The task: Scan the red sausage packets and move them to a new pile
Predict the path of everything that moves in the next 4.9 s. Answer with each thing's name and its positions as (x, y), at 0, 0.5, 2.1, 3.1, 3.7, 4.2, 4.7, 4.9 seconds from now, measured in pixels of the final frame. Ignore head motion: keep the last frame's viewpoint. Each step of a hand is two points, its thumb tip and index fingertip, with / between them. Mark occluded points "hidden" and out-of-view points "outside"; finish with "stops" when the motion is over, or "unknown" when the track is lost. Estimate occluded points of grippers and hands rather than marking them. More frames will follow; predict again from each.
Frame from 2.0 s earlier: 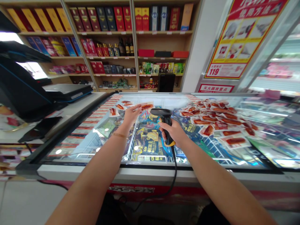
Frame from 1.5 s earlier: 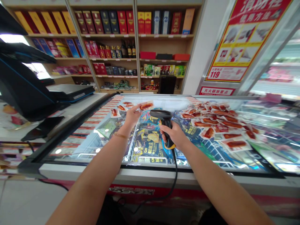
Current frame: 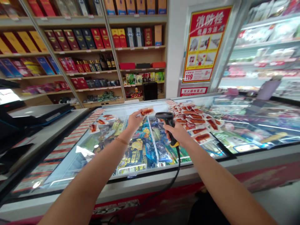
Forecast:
black handheld barcode scanner: (169, 123) (203, 120) (148, 129) (145, 131) (142, 133) (141, 134) (151, 128) (174, 121)
red sausage packet: (93, 128) (93, 128) hidden (132, 125) (128, 120) (132, 120) (136, 119) (153, 112)
right hand: (162, 126)/(166, 126) (194, 121)/(198, 122) (142, 131)/(146, 130) (138, 134)/(142, 132) (137, 137)/(141, 137) (136, 139)/(140, 137) (146, 130)/(150, 130) (167, 123)/(171, 123)

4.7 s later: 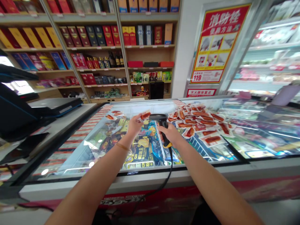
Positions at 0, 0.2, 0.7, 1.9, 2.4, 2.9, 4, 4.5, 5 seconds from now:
black handheld barcode scanner: (162, 124) (186, 119) (206, 117) (163, 123) (162, 126) (160, 128) (155, 128) (155, 128) (164, 125)
red sausage packet: (145, 115) (162, 110) (182, 112) hidden hidden hidden hidden hidden hidden
red sausage packet: (110, 117) (110, 117) (110, 117) (134, 121) (140, 126) (142, 122) (141, 116) (140, 116) (147, 116)
left hand: (145, 122)/(144, 113) (160, 117)/(160, 108) (183, 114)/(179, 110) (135, 124)/(134, 126) (139, 128)/(132, 127) (139, 126)/(137, 121) (137, 122)/(136, 114) (136, 122)/(136, 114) (143, 121)/(143, 113)
right hand: (157, 127)/(160, 127) (179, 121)/(182, 121) (197, 117)/(200, 118) (157, 125)/(160, 124) (156, 128)/(159, 127) (154, 130)/(157, 129) (151, 132)/(154, 132) (151, 133)/(154, 132) (159, 127)/(162, 127)

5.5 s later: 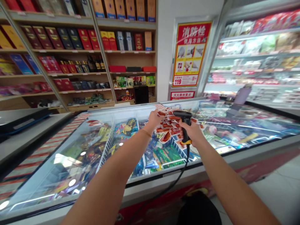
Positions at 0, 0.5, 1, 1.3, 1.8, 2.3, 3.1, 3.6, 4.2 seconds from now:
black handheld barcode scanner: (185, 121) (154, 123) (140, 130) (143, 130) (142, 132) (139, 135) (134, 137) (131, 138) (133, 136)
red sausage packet: (95, 124) (95, 124) (96, 124) (110, 128) (121, 135) (124, 133) (121, 129) (120, 125) (120, 125)
left hand: (163, 117)/(159, 112) (130, 118)/(126, 116) (96, 127)/(96, 127) (109, 129)/(109, 130) (117, 133)/(115, 131) (117, 136)/(116, 135) (115, 136)/(117, 127) (114, 133)/(114, 124) (116, 133)/(116, 125)
right hand: (177, 123)/(181, 124) (148, 124)/(151, 124) (135, 132)/(139, 132) (137, 132)/(141, 131) (136, 134)/(139, 133) (133, 138)/(137, 137) (128, 141)/(134, 139) (125, 144)/(130, 142) (127, 141)/(133, 140)

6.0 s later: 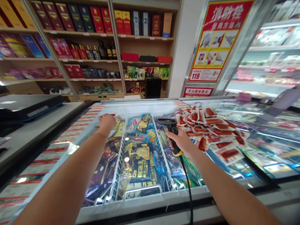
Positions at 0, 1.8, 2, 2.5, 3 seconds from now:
black handheld barcode scanner: (172, 130) (173, 138) (172, 139) (169, 143) (169, 142)
right hand: (165, 132)/(169, 133) (166, 141)/(169, 138) (165, 145)/(168, 141) (163, 150)/(165, 147) (163, 149)/(166, 147)

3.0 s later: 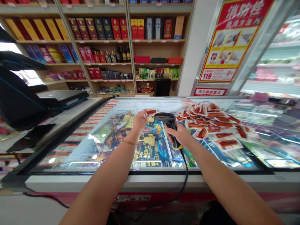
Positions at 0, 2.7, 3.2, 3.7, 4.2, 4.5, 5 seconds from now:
black handheld barcode scanner: (170, 124) (138, 120) (132, 118) (132, 119) (138, 122) stops
red sausage packet: hidden hidden (209, 107) (187, 109) (160, 112) stops
left hand: (146, 119)/(147, 110) (140, 120)/(140, 125) (136, 117)/(134, 120) (136, 118)/(133, 121) (142, 124)/(139, 127) (142, 123)/(139, 127) (143, 125)/(141, 128)

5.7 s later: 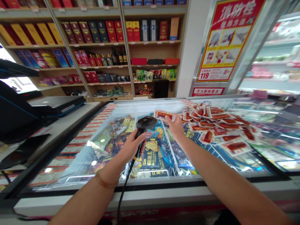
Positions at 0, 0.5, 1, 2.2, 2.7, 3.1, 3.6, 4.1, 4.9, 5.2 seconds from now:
black handheld barcode scanner: (143, 129) (94, 120) (102, 119) (134, 125) (133, 125) (134, 126) (133, 124) (138, 125) (113, 119) (85, 120)
red sausage packet: (164, 115) (130, 119) (118, 116) stops
red sausage packet: hidden hidden hidden (205, 110) (161, 125) (153, 126) (157, 118) (158, 115) (150, 117) (124, 118)
left hand: (147, 134)/(144, 137) (101, 118)/(100, 121) (106, 116)/(108, 121) (137, 125)/(135, 130) (136, 125)/(134, 130) (138, 126)/(135, 131) (136, 125)/(135, 129) (140, 128)/(139, 131) (118, 119)/(117, 124) (91, 118)/(94, 120)
right hand: (166, 117)/(168, 118) (133, 116)/(134, 116) (127, 116)/(130, 113) (201, 107)/(208, 108) (158, 120)/(162, 123) (155, 122)/(156, 116) (159, 122)/(158, 118) (159, 117)/(160, 114) (152, 119)/(151, 115) (128, 120)/(127, 117)

